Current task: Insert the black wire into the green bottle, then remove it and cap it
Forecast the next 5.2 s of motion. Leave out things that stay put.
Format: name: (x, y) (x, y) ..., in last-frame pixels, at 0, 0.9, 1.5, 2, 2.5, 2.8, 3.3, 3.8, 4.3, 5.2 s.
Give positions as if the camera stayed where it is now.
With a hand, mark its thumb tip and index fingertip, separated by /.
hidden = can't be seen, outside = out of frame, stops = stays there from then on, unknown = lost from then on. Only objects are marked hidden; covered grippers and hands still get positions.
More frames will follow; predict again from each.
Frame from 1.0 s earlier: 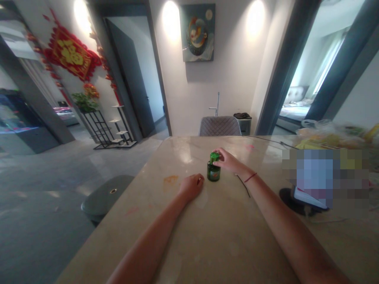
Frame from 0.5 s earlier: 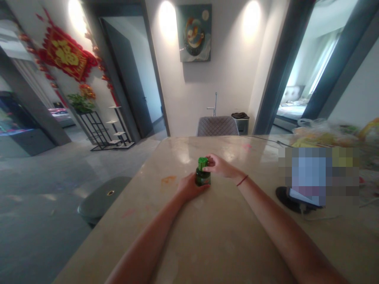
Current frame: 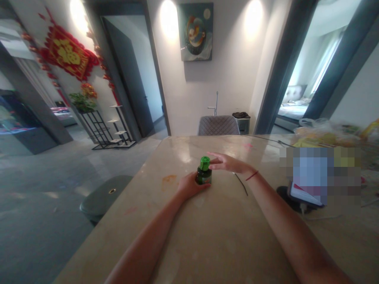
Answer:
green glass bottle: (204, 176) (204, 176) (205, 176) (208, 170) (212, 162) (212, 162) (212, 162) (212, 162) (212, 162) (211, 175)
green bottle cap: (205, 163) (205, 163) (206, 163) (209, 157) (212, 151) (212, 151) (212, 151) (212, 151) (212, 151) (212, 161)
black wire: (242, 183) (242, 183) (242, 183) (242, 183) (242, 183) (240, 181) (228, 177) (232, 179) stops
left hand: (209, 185)/(203, 176) (209, 185)/(202, 178) (209, 185)/(201, 180) (205, 180)/(204, 176) (202, 178)/(203, 177) (202, 178)/(203, 177) (201, 178)/(201, 176) (190, 163)/(187, 175) (194, 164)/(198, 180) (217, 183)/(200, 162)
right hand: (210, 168)/(205, 154) (210, 152)/(206, 158) (202, 173)/(200, 155) (207, 170)/(206, 159) (215, 164)/(217, 153) (233, 171)/(231, 171) (226, 166)/(227, 168) (236, 140)/(236, 156) (228, 158)/(234, 174) (206, 169)/(210, 161)

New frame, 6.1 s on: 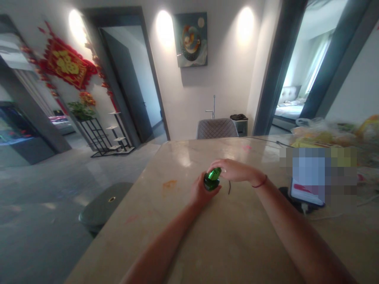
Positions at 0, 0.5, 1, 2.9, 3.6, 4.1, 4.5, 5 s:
green bottle cap: (215, 173) (215, 171) (216, 169) (237, 170) hidden hidden hidden (241, 170)
left hand: (220, 187)/(210, 174) (219, 187)/(210, 174) (219, 187)/(209, 174) (219, 186)/(209, 174) (219, 185)/(209, 174) (219, 185)/(209, 173) (217, 183)/(205, 172) (212, 180)/(203, 168)
right hand: (217, 176)/(205, 173) (214, 178)/(205, 161) (213, 175)/(209, 158) (235, 173)/(237, 164) (225, 171)/(226, 168) (222, 159)/(221, 160) (224, 158)/(222, 159) (224, 154)/(224, 155)

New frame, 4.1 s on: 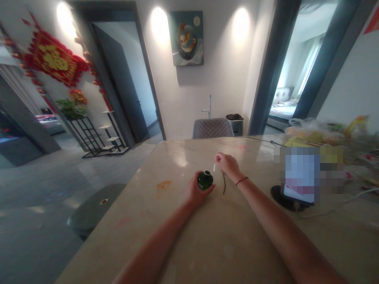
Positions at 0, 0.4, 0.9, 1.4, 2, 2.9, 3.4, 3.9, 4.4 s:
short white stick: (214, 166) (216, 163) (216, 160) (205, 168) (209, 151) (202, 168) hidden hidden hidden
left hand: (213, 186)/(204, 173) (211, 184)/(200, 173) (207, 181)/(198, 169) (200, 176)/(199, 174) (198, 175)/(191, 168) (201, 176)/(195, 171) (200, 176)/(196, 172) (201, 176)/(196, 172) (197, 175)/(196, 172)
right hand: (217, 159)/(216, 160) (218, 158)/(217, 159) (218, 154)/(219, 155) (211, 163)/(210, 159) (208, 152)/(208, 152) (201, 168)/(201, 169) (221, 167)/(220, 169) unknown

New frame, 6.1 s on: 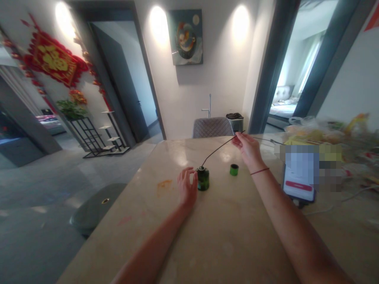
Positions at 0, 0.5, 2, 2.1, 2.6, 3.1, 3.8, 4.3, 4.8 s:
green glass bottle: (203, 179) (203, 179) (203, 178) (203, 179) (202, 172) (203, 161) (205, 157) (205, 157) hidden
black wire: (218, 148) (211, 153) (209, 154) (209, 154) (210, 151) (211, 143) (212, 139) (212, 140) hidden
right hand: (237, 133)/(238, 136) (214, 146)/(215, 148) (201, 186)/(200, 173) (201, 186)/(201, 174) (198, 178)/(201, 168) (200, 170)/(205, 159) (202, 165)/(208, 155) (204, 165)/(207, 155) unknown

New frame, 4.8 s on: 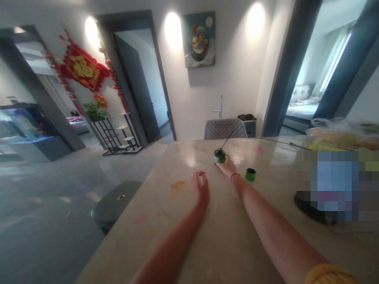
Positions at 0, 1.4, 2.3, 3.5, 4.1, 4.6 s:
black wire: hidden (220, 138) (218, 137) (216, 138) (213, 141) (212, 145)
left hand: (203, 176)/(205, 175) (205, 178)/(203, 173) (206, 178)/(205, 173) (219, 180)/(218, 188) stops

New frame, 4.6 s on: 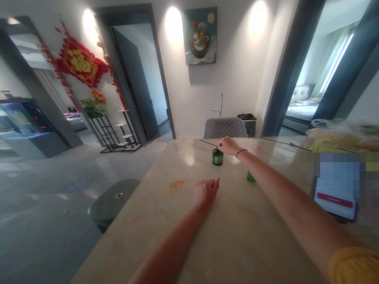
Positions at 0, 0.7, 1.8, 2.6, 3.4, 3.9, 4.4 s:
black wire: (212, 144) (213, 145) (214, 143) (236, 144) (238, 151) (247, 171) (251, 182)
short white stick: hidden hidden hidden (233, 157) (243, 181) stops
right hand: (220, 146)/(220, 150) (218, 150)/(217, 144) (219, 149)/(220, 143) (234, 145)/(232, 144) (232, 153)/(234, 153) (237, 172)/(237, 165) (250, 177)/(247, 171)

